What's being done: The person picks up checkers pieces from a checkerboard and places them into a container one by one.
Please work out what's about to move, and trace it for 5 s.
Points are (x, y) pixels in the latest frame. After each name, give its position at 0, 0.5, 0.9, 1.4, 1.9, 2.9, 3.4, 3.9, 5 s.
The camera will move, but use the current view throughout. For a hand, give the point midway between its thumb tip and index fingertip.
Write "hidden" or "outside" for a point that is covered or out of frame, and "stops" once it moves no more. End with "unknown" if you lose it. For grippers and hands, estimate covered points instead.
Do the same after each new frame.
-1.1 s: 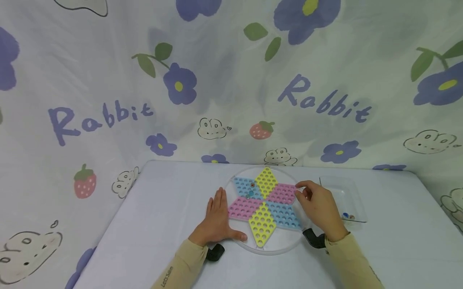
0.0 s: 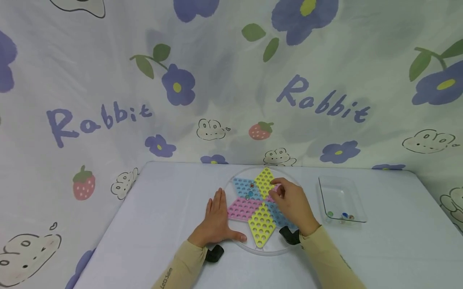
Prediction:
right hand: (263, 189) (254, 188) (247, 191) (242, 191) (238, 193) (239, 199) (240, 199) (240, 198) (242, 191)

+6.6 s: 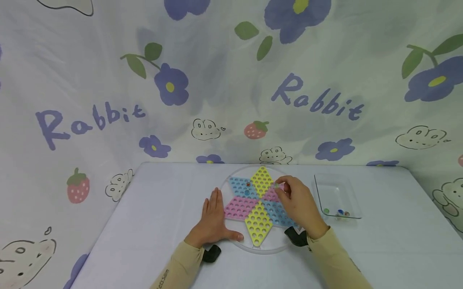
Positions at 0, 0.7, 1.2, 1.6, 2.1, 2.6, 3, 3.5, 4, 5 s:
clear greenish glass marble: (276, 185) (296, 188) (307, 192) (316, 195) (324, 197) (326, 199) (330, 198) (336, 197) (341, 197) (341, 197)
right hand: (269, 188) (289, 190) (301, 194) (309, 198) (318, 199) (320, 200) (319, 200) (305, 196) (287, 192) (266, 190)

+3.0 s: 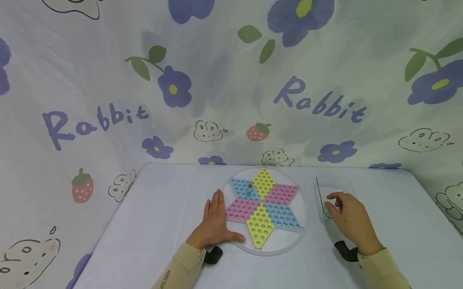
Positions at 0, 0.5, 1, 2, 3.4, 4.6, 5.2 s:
clear greenish glass marble: (332, 200) (338, 199) (343, 198) stops
right hand: (321, 202) (307, 198) (289, 193) (268, 191) (242, 192) stops

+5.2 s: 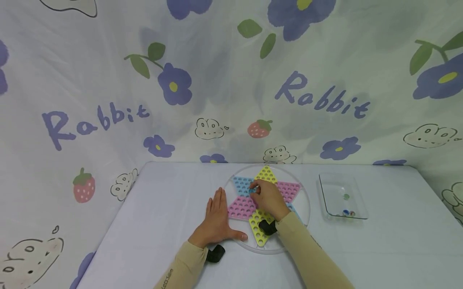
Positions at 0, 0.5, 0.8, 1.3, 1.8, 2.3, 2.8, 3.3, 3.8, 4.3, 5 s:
light blue glass marble: (251, 190) (252, 189) (254, 189) (262, 188) (269, 188) (276, 188) (285, 189) (296, 190) (307, 193) (318, 195) (330, 198)
right hand: (243, 192) (244, 191) (246, 191) (253, 190) (261, 190) (269, 190) (278, 191) (288, 193) (300, 196) (311, 198) (323, 199)

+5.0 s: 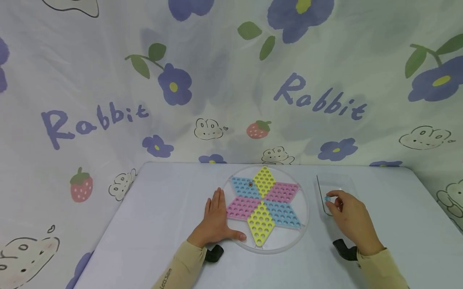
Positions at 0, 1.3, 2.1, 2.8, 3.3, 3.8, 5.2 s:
light blue glass marble: (328, 199) hidden hidden (337, 213) stops
right hand: (321, 200) (306, 194) (288, 190) (273, 187) (262, 184) (254, 182) (241, 184)

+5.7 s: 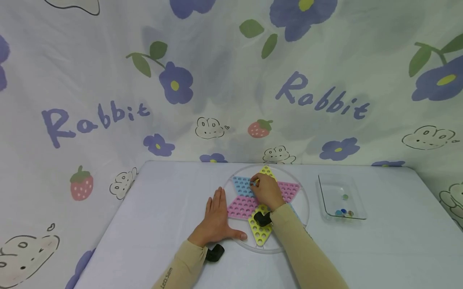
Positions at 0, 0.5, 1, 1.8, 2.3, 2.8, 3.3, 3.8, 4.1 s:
brown glass marble: (252, 183) (252, 182) (252, 181) (257, 181) (263, 182) (271, 183) (281, 183) (294, 186) (299, 188)
right hand: (243, 185) (243, 184) (243, 182) (248, 183) (255, 183) (263, 184) (273, 185) (286, 189) (292, 190)

